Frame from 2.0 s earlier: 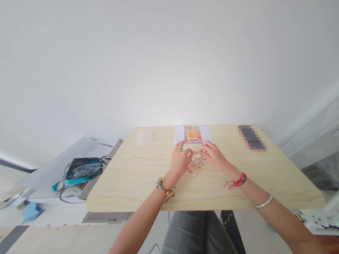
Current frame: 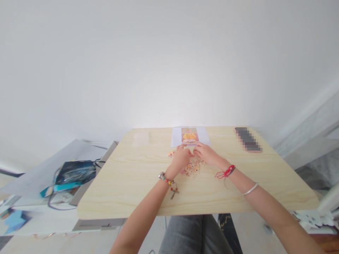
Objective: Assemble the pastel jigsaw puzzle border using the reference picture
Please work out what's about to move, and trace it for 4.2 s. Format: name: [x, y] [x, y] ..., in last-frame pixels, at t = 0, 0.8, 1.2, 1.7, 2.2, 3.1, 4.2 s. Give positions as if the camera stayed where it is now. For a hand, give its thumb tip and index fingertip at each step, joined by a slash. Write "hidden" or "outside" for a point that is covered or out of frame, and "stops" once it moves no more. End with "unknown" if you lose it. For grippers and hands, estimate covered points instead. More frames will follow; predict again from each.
small pink-purple jigsaw piece: [192, 155] [195, 153] [208, 152] hidden hidden hidden hidden
small orange-pink jigsaw piece: hidden hidden hidden hidden hidden [185, 154] [171, 155]
left hand: [191, 154]/[192, 156] [190, 154]/[192, 154] [204, 154]/[206, 154] [199, 154]/[200, 150] [187, 158]/[188, 155] [183, 156]/[183, 154] [168, 158]/[170, 156]
right hand: [195, 152]/[195, 155] [198, 152]/[196, 153] [212, 154]/[210, 155] [221, 153]/[221, 155] [201, 158]/[201, 156] [187, 155]/[187, 156] [174, 158]/[174, 160]

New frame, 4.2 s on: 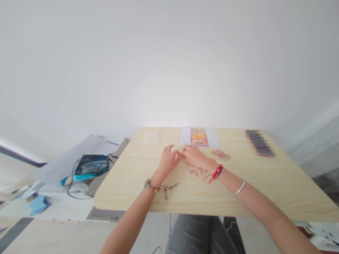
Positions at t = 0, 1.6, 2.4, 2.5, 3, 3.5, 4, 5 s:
small pastel jigsaw piece: hidden hidden [202, 154] [202, 153] [213, 153] [225, 154] hidden hidden
left hand: [178, 157]/[179, 155] [196, 156]/[200, 153] [199, 155]/[201, 155] [198, 155]/[200, 154] [210, 155]/[211, 155] [214, 154]/[215, 152] [191, 159]/[193, 157] [199, 157]/[202, 155]

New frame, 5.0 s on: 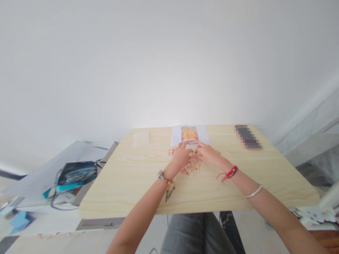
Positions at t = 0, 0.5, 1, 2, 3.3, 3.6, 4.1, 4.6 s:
small orange jigsaw piece: hidden hidden hidden hidden [190, 155] [174, 151] hidden hidden
left hand: [190, 156]/[193, 154] [191, 157]/[192, 156] [191, 154]/[191, 152] [178, 158]/[180, 153] [187, 156]/[187, 155] [172, 152]/[172, 151] [166, 157]/[166, 153] [176, 162]/[176, 158]
right hand: [195, 156]/[195, 155] [195, 155]/[195, 157] [195, 151]/[195, 152] [204, 154]/[202, 155] [192, 156]/[190, 155] [176, 152]/[176, 152] [190, 152]/[188, 154] [186, 161]/[188, 160]

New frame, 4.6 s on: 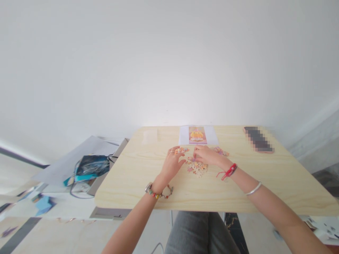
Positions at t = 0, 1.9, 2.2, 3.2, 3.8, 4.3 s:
small pink patterned jigsaw piece: hidden hidden [193, 158] [192, 155] [180, 149] hidden
left hand: [184, 160]/[184, 156] [188, 161]/[188, 161] [192, 160]/[192, 158] [189, 157]/[190, 154] [178, 151]/[178, 149] [177, 160]/[179, 156]
right hand: [193, 160]/[195, 159] [190, 158]/[189, 158] [193, 160]/[194, 157] [194, 157]/[192, 155] [179, 151]/[180, 150] [196, 157]/[193, 156]

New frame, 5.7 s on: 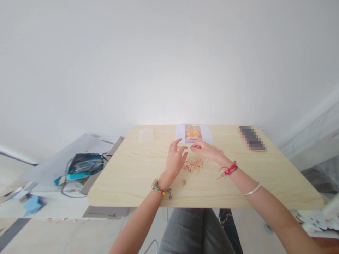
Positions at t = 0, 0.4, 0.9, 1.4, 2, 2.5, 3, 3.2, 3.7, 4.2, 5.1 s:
small mauve jigsaw piece: [184, 182] [184, 182] [177, 186] [188, 172] [221, 151] hidden hidden hidden hidden hidden hidden
small yellow-orange jigsaw piece: hidden hidden hidden hidden hidden hidden [206, 159] [207, 163] [200, 163] [184, 159] [175, 150]
left hand: [186, 152]/[188, 150] [171, 168]/[172, 166] [177, 186]/[177, 184] [188, 173]/[188, 171] [216, 154]/[216, 150] [183, 168]/[183, 164] [198, 166]/[200, 161] [202, 164]/[206, 162] [198, 165]/[199, 163] [183, 161]/[183, 159] [173, 151]/[172, 150]
right hand: [191, 149]/[191, 152] [186, 186]/[182, 183] [180, 184]/[182, 184] [191, 172]/[191, 170] [220, 153]/[221, 154] [209, 161]/[207, 160] [208, 158]/[206, 161] [204, 160]/[205, 164] [200, 163]/[198, 161] [188, 161]/[185, 159] unknown

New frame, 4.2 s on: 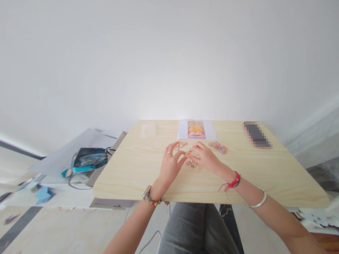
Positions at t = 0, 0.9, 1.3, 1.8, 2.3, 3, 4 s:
small yellow-orange jigsaw piece: [187, 155] [177, 145] hidden hidden hidden hidden hidden
small pale cream jigsaw piece: hidden hidden hidden hidden hidden [200, 149] [206, 153]
left hand: [185, 156]/[185, 154] [175, 147]/[175, 146] [178, 155]/[179, 151] [191, 153]/[192, 151] [191, 151]/[195, 144] [198, 150]/[197, 151] [203, 153]/[203, 153]

